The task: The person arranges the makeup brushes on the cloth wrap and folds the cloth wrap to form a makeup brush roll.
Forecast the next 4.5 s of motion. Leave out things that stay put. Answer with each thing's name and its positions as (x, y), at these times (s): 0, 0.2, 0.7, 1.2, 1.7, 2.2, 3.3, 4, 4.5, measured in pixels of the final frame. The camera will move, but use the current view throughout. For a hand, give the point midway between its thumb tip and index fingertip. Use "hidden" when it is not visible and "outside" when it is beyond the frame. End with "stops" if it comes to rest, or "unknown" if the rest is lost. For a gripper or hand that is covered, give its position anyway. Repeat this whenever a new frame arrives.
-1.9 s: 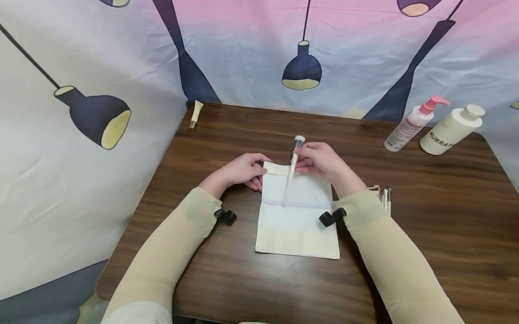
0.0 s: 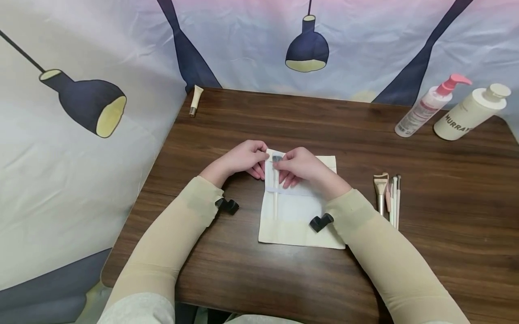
wide gold makeup brush: (381, 200) (381, 200) (381, 200) (381, 200) (381, 200) (381, 200) (374, 204) (371, 194) (339, 170)
right hand: (271, 170) (271, 172) (272, 175) (272, 174) (273, 173) (289, 166) (368, 188) (363, 176) (337, 156)

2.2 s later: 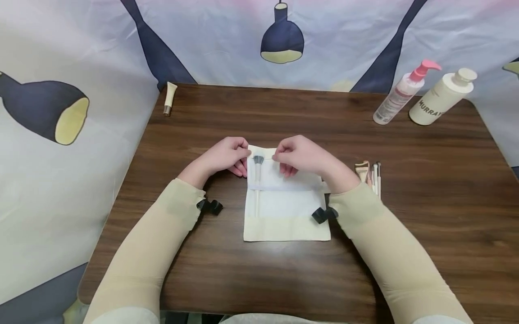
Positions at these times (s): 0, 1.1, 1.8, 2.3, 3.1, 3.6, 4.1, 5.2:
wide gold makeup brush: (362, 173) (354, 195) (351, 186) (321, 163) (273, 158) (274, 157) (275, 169) (276, 189)
right hand: (269, 162) (349, 179) (344, 167) (317, 149) (273, 145) (272, 144) (272, 155) (271, 168)

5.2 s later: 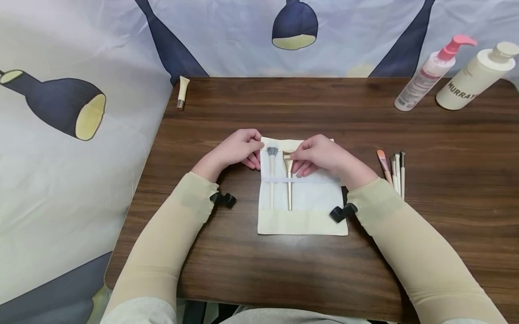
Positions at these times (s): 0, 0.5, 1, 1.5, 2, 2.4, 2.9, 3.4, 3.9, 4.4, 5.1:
small pink makeup brush: (385, 169) (385, 169) (385, 169) (385, 169) (385, 169) (385, 169) (388, 171) (379, 175) (365, 161) (321, 152) (306, 164)
right hand: (285, 160) (288, 163) (294, 165) (279, 168) (279, 173) (300, 161) (378, 161) (369, 168) (353, 153) (313, 143) (300, 154)

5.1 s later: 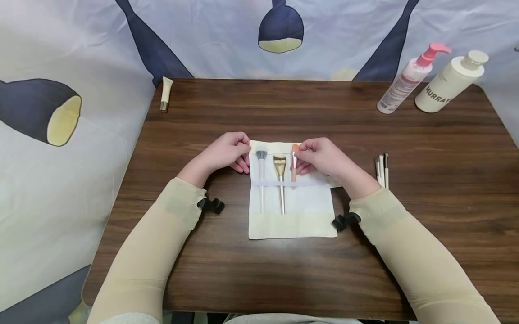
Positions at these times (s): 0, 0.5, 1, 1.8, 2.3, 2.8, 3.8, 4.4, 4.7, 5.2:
small pink makeup brush: (294, 167) (294, 176) (293, 179) stops
cream eye brush with rounded brown bristles: (382, 172) (382, 172) (382, 172) (382, 172) (382, 172) (383, 189) (388, 189) (364, 174) (343, 164) (314, 154)
right hand: (288, 157) (289, 168) (289, 170) (292, 171) (350, 164) (376, 181) (377, 179) (353, 159) (335, 151) (307, 142)

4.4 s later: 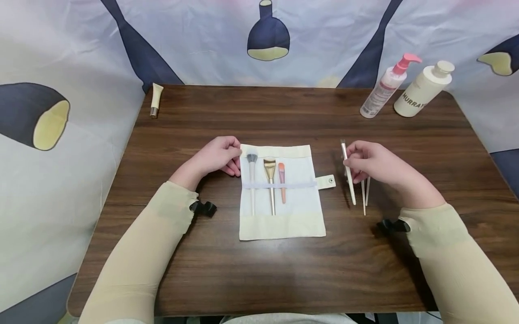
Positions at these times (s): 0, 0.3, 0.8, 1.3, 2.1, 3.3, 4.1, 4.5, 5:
cream eye brush with rounded brown bristles: (349, 174) (329, 164) (301, 155) (293, 156) (293, 167) (293, 183) stops
right hand: (338, 160) (321, 153) (295, 145) (287, 147) (285, 157) (289, 174) (330, 151) (362, 170) (359, 171)

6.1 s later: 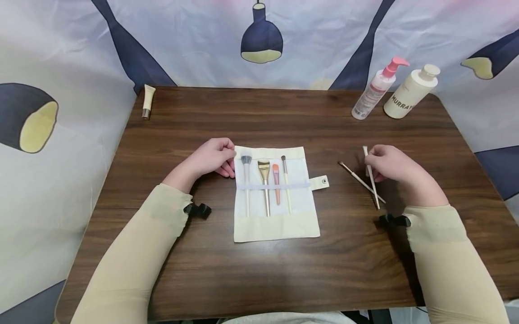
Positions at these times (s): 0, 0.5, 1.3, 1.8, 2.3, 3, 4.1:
thin white brush with pale bristles: (371, 178) (360, 184) (368, 182) (372, 182) (331, 147) (304, 145) (310, 173)
right hand: (360, 161) (346, 172) (349, 170) (346, 169) (323, 141) (295, 138) (292, 165)

